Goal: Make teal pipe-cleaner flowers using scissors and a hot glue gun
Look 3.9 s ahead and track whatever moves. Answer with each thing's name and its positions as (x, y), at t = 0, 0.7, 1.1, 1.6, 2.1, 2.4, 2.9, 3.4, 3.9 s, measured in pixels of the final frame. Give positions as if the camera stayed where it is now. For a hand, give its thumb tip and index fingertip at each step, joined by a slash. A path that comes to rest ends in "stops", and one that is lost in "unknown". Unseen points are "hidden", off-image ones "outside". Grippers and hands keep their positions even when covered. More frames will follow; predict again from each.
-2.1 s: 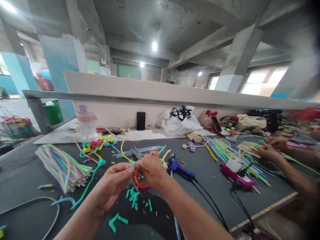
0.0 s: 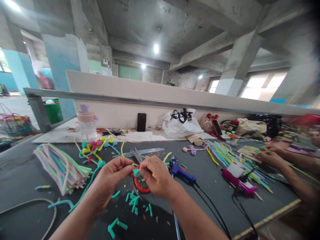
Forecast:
left hand: (134, 168)/(134, 167) (132, 174)/(139, 174) (128, 174)/(135, 179) (132, 173)/(134, 181) (131, 171)/(136, 170) (134, 175)/(135, 177) (134, 174)/(133, 182) (133, 175)/(134, 182) (133, 175)/(139, 172)
right hand: (141, 171)/(141, 174) (140, 170)/(140, 173) (138, 172)/(136, 174) (140, 176)/(143, 181) (144, 171)/(144, 176) (142, 173)/(141, 177) (139, 178)/(144, 184) (141, 176)/(141, 179) (143, 173)/(143, 176)

